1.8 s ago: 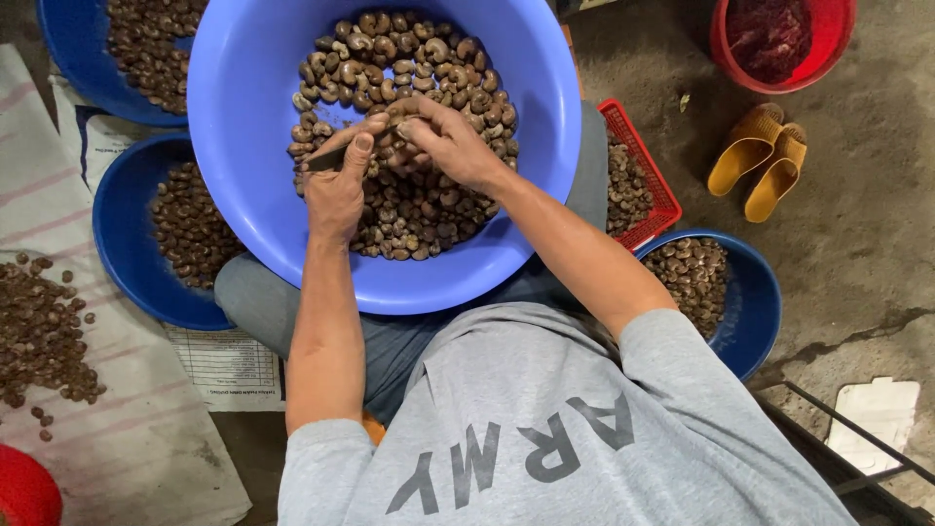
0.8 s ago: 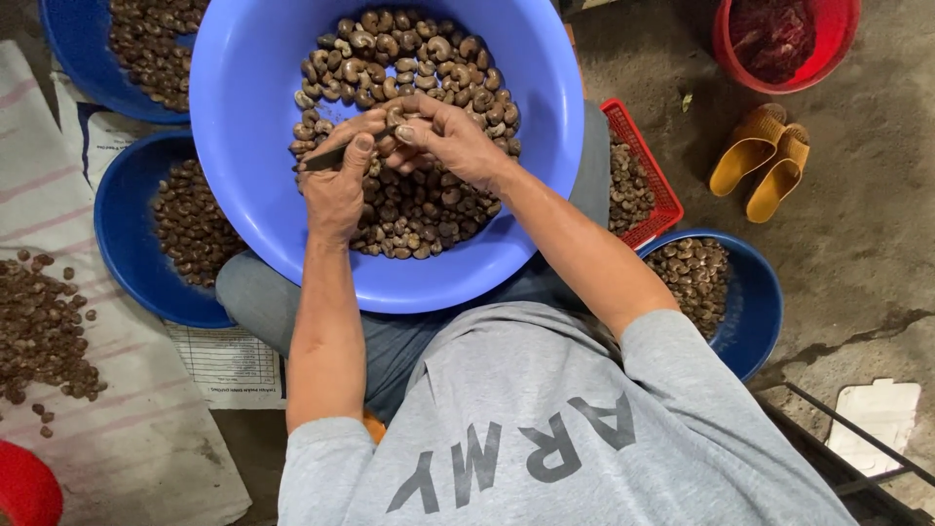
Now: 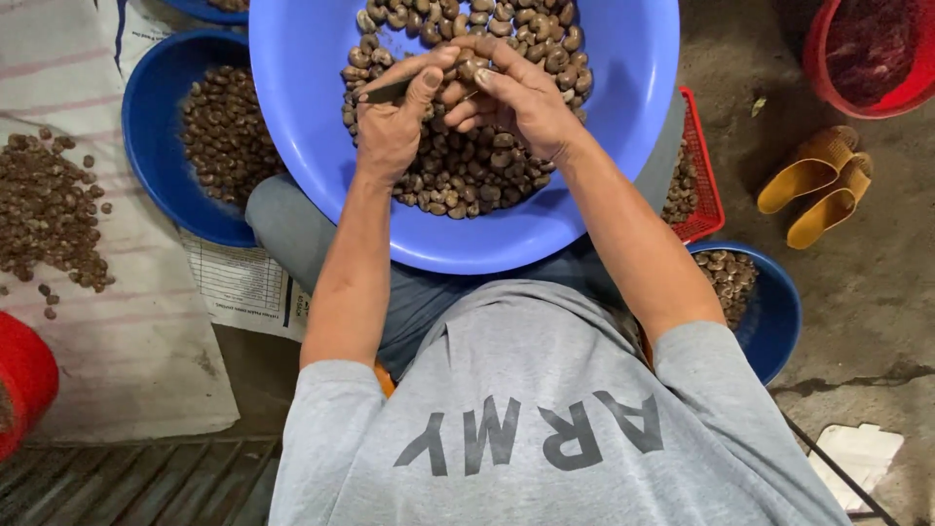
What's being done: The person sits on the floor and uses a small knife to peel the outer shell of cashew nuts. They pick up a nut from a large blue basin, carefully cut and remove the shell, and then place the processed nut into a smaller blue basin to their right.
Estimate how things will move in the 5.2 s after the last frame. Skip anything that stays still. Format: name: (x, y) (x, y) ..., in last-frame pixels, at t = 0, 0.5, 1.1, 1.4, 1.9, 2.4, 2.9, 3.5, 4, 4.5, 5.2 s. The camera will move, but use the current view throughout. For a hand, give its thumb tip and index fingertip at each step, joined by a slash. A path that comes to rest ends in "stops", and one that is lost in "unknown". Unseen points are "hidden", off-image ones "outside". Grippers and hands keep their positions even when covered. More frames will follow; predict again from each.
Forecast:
small dark knife: (389, 92) (391, 88) (387, 84) (395, 85) (404, 89) (407, 80) (406, 81) (397, 95) stops
brown cashew nut: (469, 67) (469, 65) (588, 46) (748, 166) hidden hidden hidden hidden hidden hidden hidden
left hand: (438, 80)/(445, 60) (441, 73)/(446, 52) (428, 65)/(432, 49) (435, 68)/(436, 52) (439, 77)/(439, 59) (432, 66)/(431, 79) (439, 67)/(439, 45) (445, 81)/(455, 67) (440, 76)/(443, 56) stops
right hand: (483, 74)/(457, 43) (478, 73)/(455, 47) (572, 65)/(593, 15) (730, 155)/(743, 143) (741, 224)/(761, 212) (514, 89)/(496, 67) (478, 99)/(471, 70) (457, 84)/(466, 51) (453, 87)/(460, 57) (448, 96)/(456, 50) (461, 73)/(448, 57)

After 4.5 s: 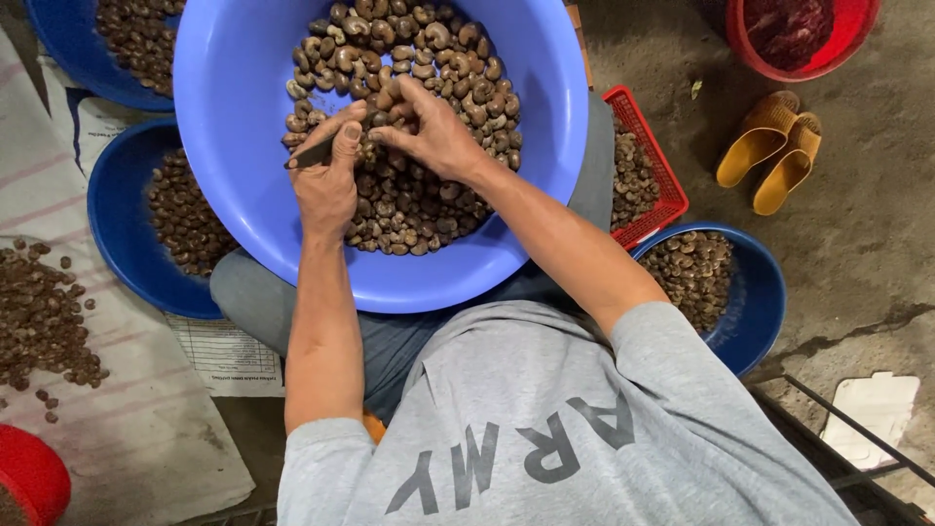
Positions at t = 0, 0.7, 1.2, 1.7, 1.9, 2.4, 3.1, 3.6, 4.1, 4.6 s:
small dark knife: (316, 153) (317, 155) (308, 151) (304, 152) (305, 151) (304, 150) (299, 142) (308, 140) (316, 138) (324, 137)
brown cashew nut: (377, 120) (376, 110) (374, 108) (373, 112) (373, 111) (374, 110) (670, 128) hidden hidden hidden
left hand: (358, 129)/(357, 112) (357, 128)/(360, 113) (344, 125)/(352, 110) (336, 124)/(353, 113) (340, 125)/(353, 110) (339, 122)/(354, 109) (330, 114)/(340, 104) (320, 129)/(325, 142) unknown
right hand: (378, 140)/(376, 97) (382, 119)/(369, 105) (380, 118)/(374, 109) (378, 122)/(372, 113) (379, 124)/(374, 113) (379, 121)/(375, 112) (654, 121)/(673, 109) (691, 225)/(717, 219) (485, 121)/(457, 98) (469, 156)/(445, 132)

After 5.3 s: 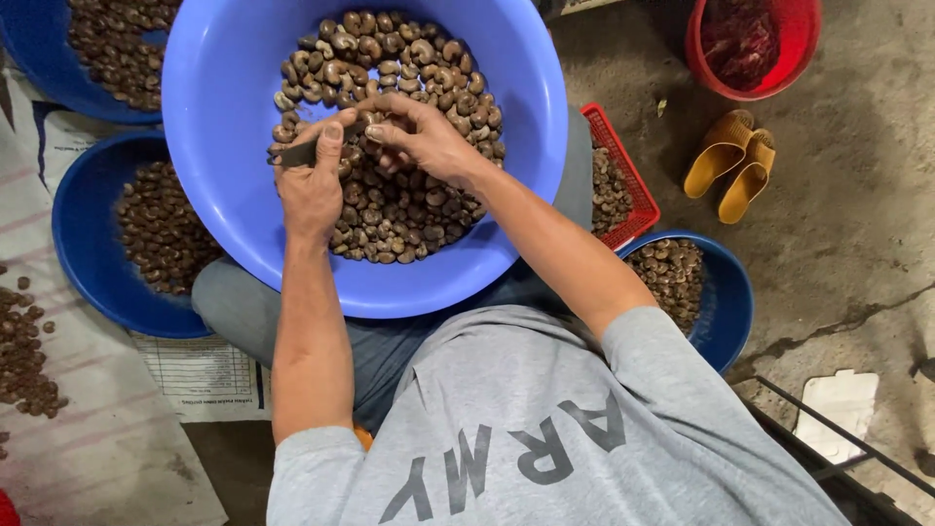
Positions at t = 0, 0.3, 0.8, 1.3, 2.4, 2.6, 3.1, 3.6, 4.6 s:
brown cashew nut: (371, 120) (371, 124) (366, 129) (366, 126) (371, 122) (370, 125) (371, 135) (373, 140) (366, 130)
left hand: (335, 128)/(348, 117) (339, 134)/(352, 122) (336, 138)/(352, 124) (339, 141)/(357, 129) (345, 139)/(356, 127) (347, 140)/(360, 130) (347, 142)/(361, 134) (348, 142)/(358, 132) (340, 145)/(350, 132)
right hand: (371, 133)/(359, 110) (374, 138)/(360, 107) (372, 146)/(361, 114) (374, 148)/(362, 112) (375, 139)/(361, 117) (373, 145)/(360, 117) (371, 154)/(362, 117) (370, 158)/(366, 124) (376, 135)/(354, 122)

